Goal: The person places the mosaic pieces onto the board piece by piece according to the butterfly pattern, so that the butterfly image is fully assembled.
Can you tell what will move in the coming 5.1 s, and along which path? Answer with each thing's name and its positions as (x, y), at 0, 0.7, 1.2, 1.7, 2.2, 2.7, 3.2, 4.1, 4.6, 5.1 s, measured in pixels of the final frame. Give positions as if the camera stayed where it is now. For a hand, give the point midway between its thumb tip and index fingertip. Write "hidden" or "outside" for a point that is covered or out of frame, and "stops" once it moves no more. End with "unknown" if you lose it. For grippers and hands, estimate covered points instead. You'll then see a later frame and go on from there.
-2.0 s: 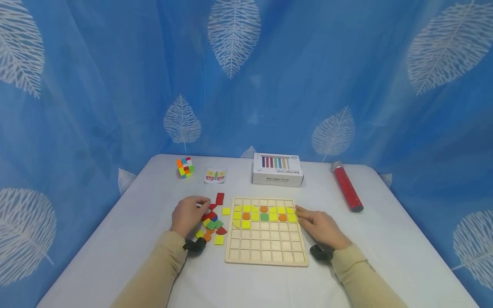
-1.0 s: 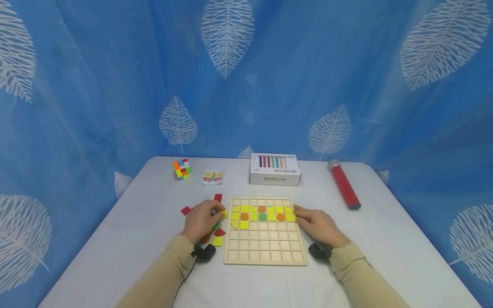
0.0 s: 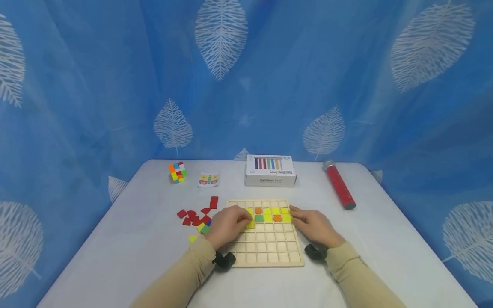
green square tile: (205, 229) (205, 229) (205, 229) (205, 229) (207, 227) (235, 228) (259, 226) stops
left hand: (253, 224) (213, 215) (208, 233) (208, 233) (208, 232) (238, 226) (263, 224) (259, 226) (189, 216) (178, 211)

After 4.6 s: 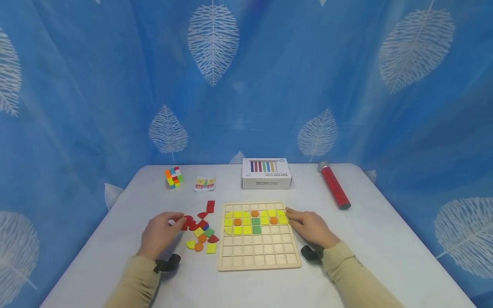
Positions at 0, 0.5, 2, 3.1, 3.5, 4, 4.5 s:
red square tile: (180, 218) (180, 218) (238, 226) (254, 221) (204, 215) (194, 221) (195, 219)
left hand: (185, 221) (175, 217) (239, 226) (256, 220) (205, 214) (192, 220) (198, 236)

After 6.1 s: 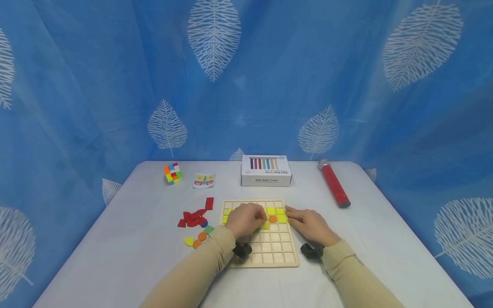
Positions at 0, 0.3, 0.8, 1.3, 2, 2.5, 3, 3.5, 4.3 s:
yellow square tile: (210, 245) (210, 245) (210, 245) (210, 245) (211, 245) (218, 237) (264, 225) (274, 227) (274, 227)
left hand: (267, 224) (266, 227) (229, 219) (195, 238) (212, 250) (219, 237) (265, 224) (276, 225) (258, 226)

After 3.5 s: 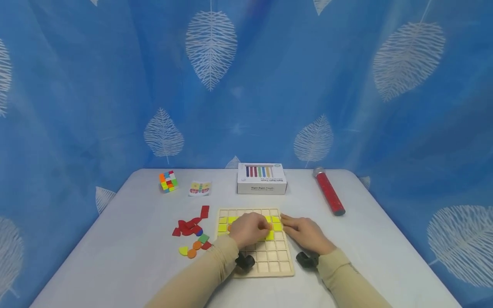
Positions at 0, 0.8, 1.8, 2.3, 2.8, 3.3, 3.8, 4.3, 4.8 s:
yellow quarter-circle tile: (183, 251) (183, 251) (184, 250) (193, 240) (257, 239) (281, 235) stops
left hand: (272, 233) (253, 234) (188, 253) (195, 240) (260, 239) (282, 234) (282, 236) (281, 235) (210, 215)

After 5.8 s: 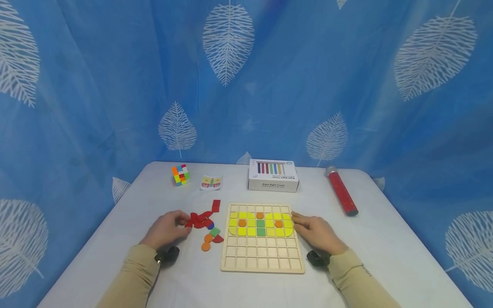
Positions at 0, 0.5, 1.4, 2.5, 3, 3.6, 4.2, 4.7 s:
red quarter-circle tile: (188, 224) (189, 224) (232, 238) stops
left hand: (190, 228) (191, 227) (232, 240) (236, 246) (236, 244) (235, 243) (201, 220) (203, 218)

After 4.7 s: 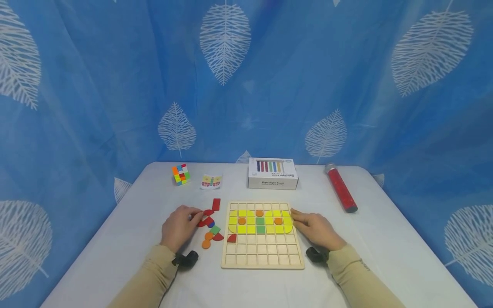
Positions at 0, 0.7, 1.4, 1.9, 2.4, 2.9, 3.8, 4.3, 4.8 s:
red square tile: (201, 217) (240, 232) (242, 237) stops
red square tile: (216, 208) (216, 208) (216, 208) (216, 208) (216, 208) (216, 215) (250, 234) (251, 238) (252, 239)
left hand: (203, 216) (240, 232) (243, 237) (240, 235) (212, 210) (221, 220) (251, 232) (256, 237) (255, 240)

